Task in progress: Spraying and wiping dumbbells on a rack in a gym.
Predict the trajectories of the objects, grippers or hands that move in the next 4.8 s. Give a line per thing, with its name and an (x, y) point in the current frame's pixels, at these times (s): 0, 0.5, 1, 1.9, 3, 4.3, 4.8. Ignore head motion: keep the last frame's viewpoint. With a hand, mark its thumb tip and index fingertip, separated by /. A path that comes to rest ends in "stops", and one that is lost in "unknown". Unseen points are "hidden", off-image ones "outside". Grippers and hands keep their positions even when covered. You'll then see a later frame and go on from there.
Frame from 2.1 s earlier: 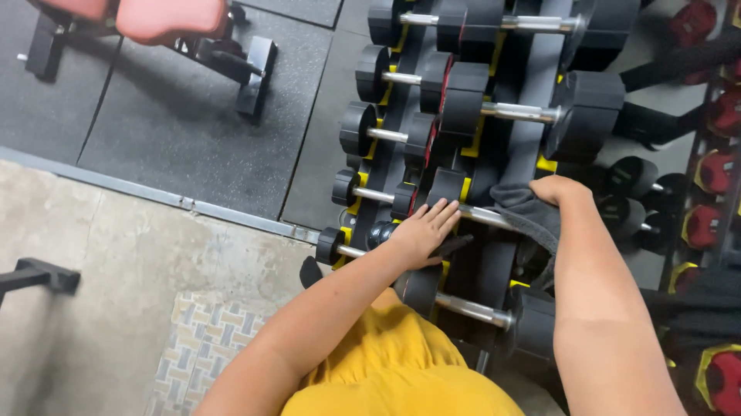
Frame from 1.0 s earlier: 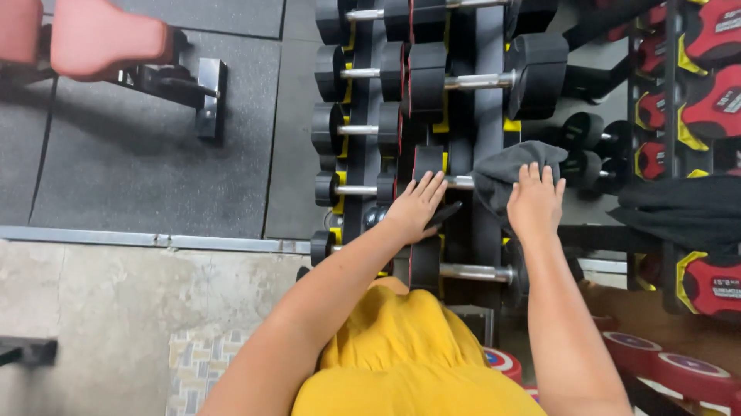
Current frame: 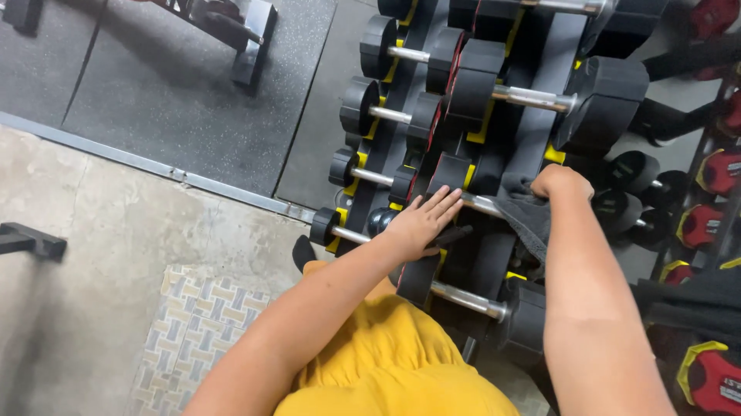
dark grey cleaning cloth: (524, 213) (565, 209) (553, 219) (558, 218) (554, 173) (570, 198) (558, 217)
black spray bottle: (415, 231) (418, 228) (424, 231) (420, 231) (431, 237) (438, 225) (436, 224)
left hand: (435, 254)/(461, 201) (442, 248)/(468, 200) (442, 250)/(468, 204) (441, 255)/(469, 204) (445, 256)/(478, 216) (452, 252)/(483, 203) (450, 254)/(484, 206)
right hand: (539, 193)/(548, 182) (525, 199)/(536, 195) (492, 220)/(505, 202) (494, 182)/(498, 200) (565, 173)/(583, 162) (517, 130)/(511, 127) (501, 160)/(511, 148)

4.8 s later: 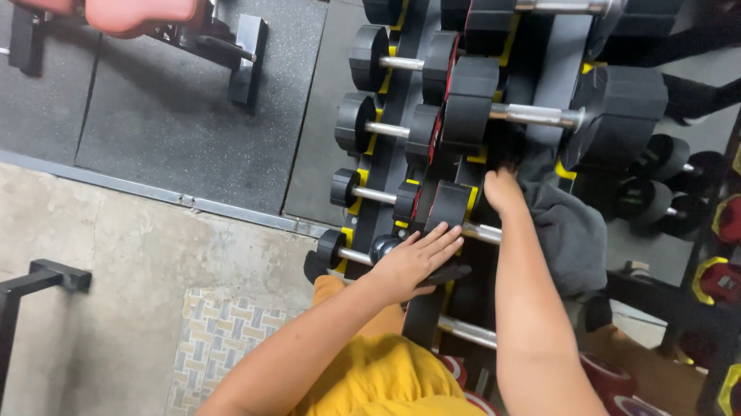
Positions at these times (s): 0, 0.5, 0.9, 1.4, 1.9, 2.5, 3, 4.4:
dark grey cleaning cloth: (562, 229) (565, 200) (550, 214) (515, 234) (520, 222) (489, 249) (586, 337) (498, 252)
black spray bottle: (411, 261) (406, 265) (410, 264) (371, 271) (324, 306) (349, 291) (388, 279) (362, 267)
left hand: (429, 292)/(461, 240) (422, 293)/(453, 238) (423, 281)/(450, 234) (384, 279)/(399, 245) (340, 316)/(348, 277) (361, 301)/(374, 265) (400, 292)/(422, 260) (379, 282)/(393, 246)
right hand: (494, 170)/(505, 154) (500, 143)/(503, 135) (486, 190)/(493, 187) (414, 225)/(429, 202) (425, 173)/(436, 175) (423, 217)/(428, 212) (684, 322)/(678, 313) (484, 235)/(499, 246)

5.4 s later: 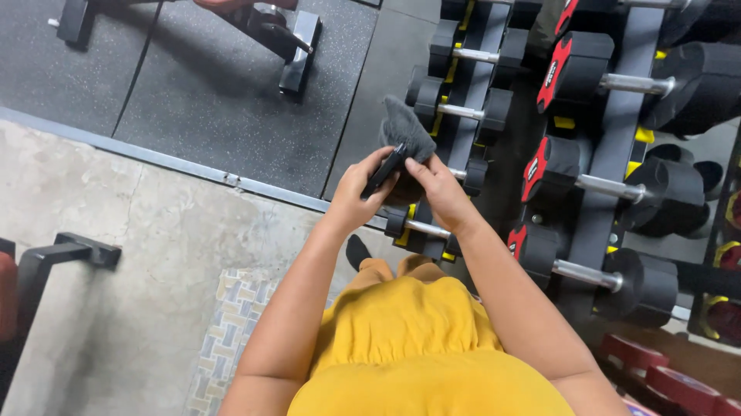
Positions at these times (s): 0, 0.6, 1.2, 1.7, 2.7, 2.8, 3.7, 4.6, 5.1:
dark grey cleaning cloth: (408, 133) (416, 191) (441, 221) (468, 277) (483, 259) (481, 252) (465, 189) (459, 198) (445, 211)
black spray bottle: (380, 176) (380, 184) (382, 198) (383, 251) (422, 236) (426, 228) (417, 219) (412, 215) (411, 215)
left hand: (396, 177)/(393, 150) (406, 183)/(398, 158) (408, 198)/(398, 170) (391, 248)/(395, 224) (438, 243)/(447, 225) (443, 233)/(449, 216) (433, 226)/(437, 208) stops
right hand: (412, 163)/(404, 146) (433, 215)/(433, 210) (456, 243)/(459, 221) (493, 271)/(476, 259) (495, 269)/(502, 260) (493, 262)/(501, 253) (447, 196)/(456, 184) (439, 220)/(453, 202) (442, 195)/(450, 192)

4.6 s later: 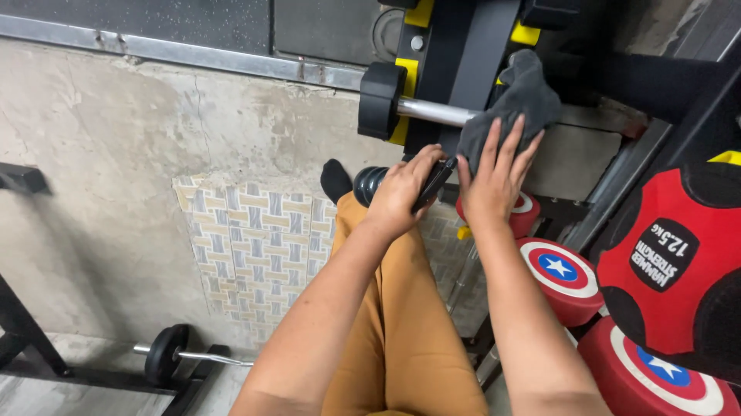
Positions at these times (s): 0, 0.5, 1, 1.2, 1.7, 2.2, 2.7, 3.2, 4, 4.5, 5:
dark grey cleaning cloth: (513, 106) (478, 117) (515, 100) (493, 174) (401, 163) (372, 87) (372, 93) (385, 109) (376, 96) (425, 166) (428, 132)
black spray bottle: (397, 185) (394, 187) (390, 192) (388, 201) (351, 219) (320, 213) (317, 209) (320, 206) (321, 195) (338, 197) (341, 197)
left hand: (432, 199)/(443, 153) (430, 202)/(445, 159) (424, 201)/(436, 160) (418, 208)/(427, 168) (368, 224)/(367, 185) (340, 214)/(326, 177) (340, 212)/(328, 174) (342, 207)/(334, 168) (345, 203)/(339, 162) (360, 204)/(359, 164) (362, 207)/(365, 166)
right hand: (461, 157)/(495, 122) (475, 77)/(496, 61) (495, 162)/(499, 127) (503, 194)/(507, 178) (407, 187)/(398, 171) (355, 91)/(383, 50) (368, 86)/(382, 73) (392, 149)/(407, 145) (367, 96)/(382, 83) (413, 198)/(432, 158) (411, 159)/(434, 111)

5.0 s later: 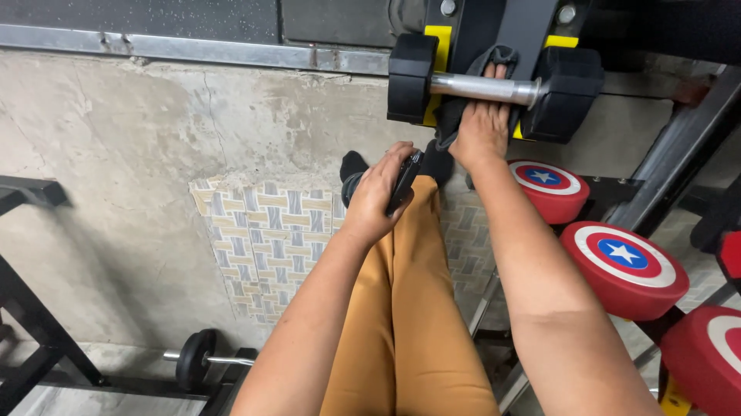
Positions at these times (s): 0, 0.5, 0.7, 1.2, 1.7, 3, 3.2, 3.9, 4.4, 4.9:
dark grey cleaning cloth: (472, 102) (462, 161) (532, 114) (485, 56) (491, 49) (485, 91) (485, 85) (480, 127) (454, 131) (459, 137)
black spray bottle: (386, 185) (401, 180) (387, 176) (381, 166) (371, 174) (368, 176) (369, 175) (370, 192) (369, 190) (375, 194)
left hand: (409, 195)/(413, 148) (427, 187)/(433, 140) (432, 181)/(442, 133) (423, 178)/(437, 130) (422, 179)/(430, 135) (412, 183)/(428, 143) (407, 178)/(429, 148) (412, 195)/(428, 153) (412, 197)/(428, 156) (407, 199)/(413, 155)
right hand: (453, 135)/(480, 77) (472, 174)/(480, 157) (517, 122)/(559, 99) (448, 79)/(502, 43) (471, 58)/(506, 1) (469, 17)/outside outside (466, 164)/(462, 112) (449, 142)/(459, 122) (445, 144)/(458, 115)

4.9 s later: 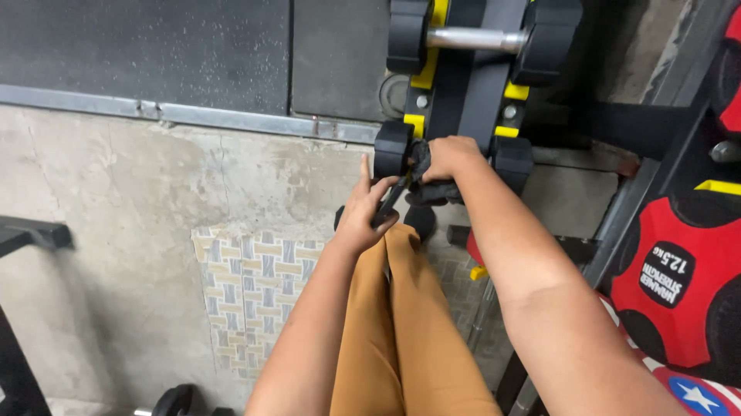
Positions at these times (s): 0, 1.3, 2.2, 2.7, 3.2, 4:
dark grey cleaning cloth: (433, 173) (441, 182) (473, 179) (502, 148) (510, 129) (499, 136)
black spray bottle: (368, 211) (355, 242) (379, 195) (379, 193) (375, 186) (380, 184)
left hand: (394, 216)/(397, 179) (393, 246)/(404, 219) (419, 212)/(431, 177) (426, 198)/(436, 171) (428, 193)/(434, 162) (431, 192)/(438, 165)
right hand: (422, 178)/(431, 158) (441, 180)/(440, 171) (486, 201)/(488, 169) (504, 124)/(542, 102) (503, 127)/(540, 87) (522, 93)/(527, 89)

